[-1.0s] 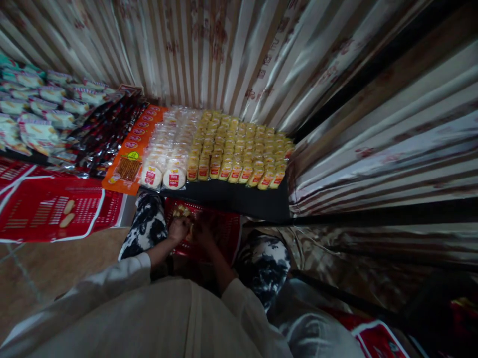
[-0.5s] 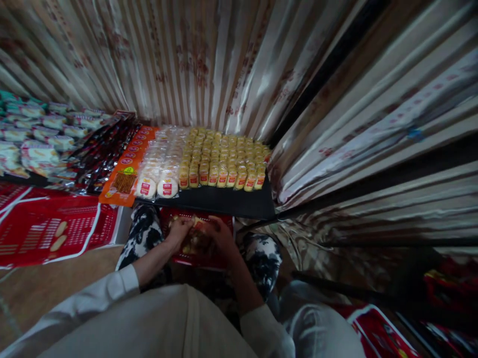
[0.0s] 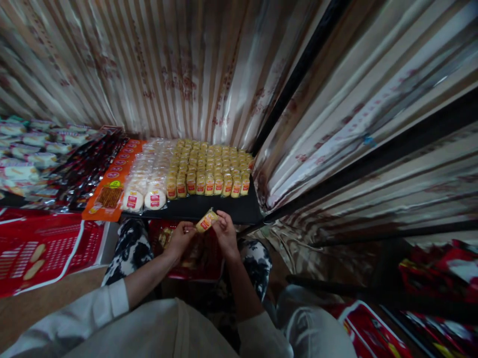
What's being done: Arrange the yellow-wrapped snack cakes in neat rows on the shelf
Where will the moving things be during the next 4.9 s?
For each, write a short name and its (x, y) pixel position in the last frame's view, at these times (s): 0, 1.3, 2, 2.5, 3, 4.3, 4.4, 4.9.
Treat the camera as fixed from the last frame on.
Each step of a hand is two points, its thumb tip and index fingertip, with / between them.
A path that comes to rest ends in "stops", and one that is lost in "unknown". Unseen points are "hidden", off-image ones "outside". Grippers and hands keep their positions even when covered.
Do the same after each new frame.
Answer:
yellow-wrapped snack cake: (207, 221) (258, 160) hidden hidden hidden hidden hidden hidden
left hand: (197, 227)/(195, 223) (257, 162)/(258, 155) (253, 166)/(256, 164) stops
right hand: (213, 221)/(216, 213) (248, 185)/(251, 180) (248, 185)/(250, 180) (249, 185)/(252, 179) (250, 184)/(253, 179) (173, 251)/(172, 250) (171, 248)/(173, 246) unknown

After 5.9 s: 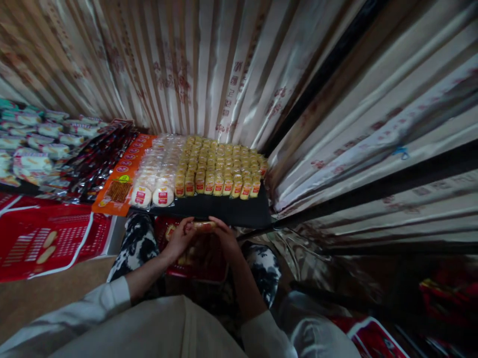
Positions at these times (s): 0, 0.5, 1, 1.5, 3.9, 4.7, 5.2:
yellow-wrapped snack cake: (203, 228) (226, 204) (261, 165) hidden hidden hidden hidden
yellow-wrapped snack cake: hidden hidden hidden hidden hidden (204, 232) (233, 217)
left hand: (194, 226)/(194, 220) (219, 203)/(218, 195) (259, 165)/(260, 156) (270, 169)/(273, 165) unknown
right hand: (212, 228)/(209, 219) (256, 201)/(257, 194) (256, 189)/(261, 183) (257, 189)/(262, 183) (181, 246)/(181, 246) (209, 231)/(206, 228) (236, 217)/(238, 213)

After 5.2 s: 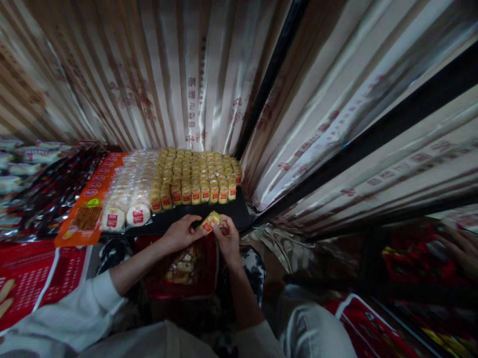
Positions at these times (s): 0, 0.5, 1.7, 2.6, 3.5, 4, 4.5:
yellow-wrapped snack cake: (210, 223) (219, 197) (241, 173) hidden hidden hidden hidden
left hand: (207, 231)/(205, 221) (221, 194)/(223, 185) (241, 178)/(241, 175) (213, 239)/(222, 237) unknown
right hand: (212, 223)/(215, 218) (236, 195)/(231, 193) (234, 191)/(238, 185) (241, 192)/(241, 185) unknown

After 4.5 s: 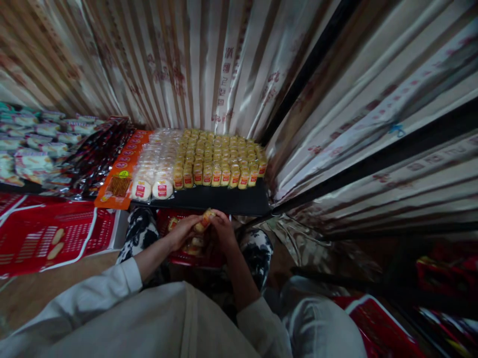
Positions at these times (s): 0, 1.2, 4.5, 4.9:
yellow-wrapped snack cake: (207, 218) (268, 167) hidden hidden
left hand: (204, 218)/(205, 222) (267, 168)/(269, 159) unknown
right hand: (210, 217)/(211, 212) (249, 192)/(250, 182) (186, 226)/(185, 226) (193, 221)/(193, 219)

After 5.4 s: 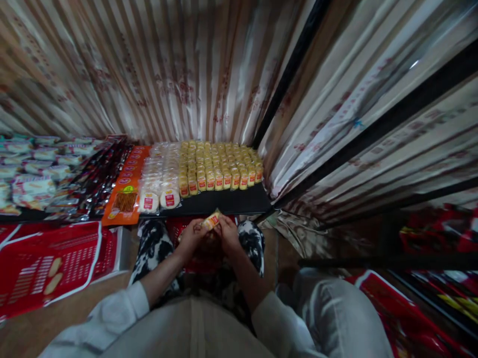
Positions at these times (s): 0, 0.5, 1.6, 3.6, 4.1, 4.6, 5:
yellow-wrapped snack cake: (213, 221) (214, 213) (263, 180) stops
left hand: (210, 226)/(205, 222) (211, 212)/(205, 208) (262, 182)/(265, 176) unknown
right hand: (219, 215)/(217, 217) (222, 210)/(221, 212) (260, 196)/(262, 187) (201, 237)/(197, 234) unknown

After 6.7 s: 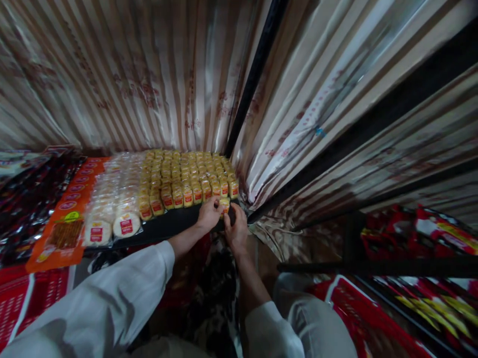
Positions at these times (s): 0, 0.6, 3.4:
yellow-wrapped snack cake: (223, 206) (229, 192) hidden
left hand: (222, 207)/(222, 200) (227, 197)/(226, 188) unknown

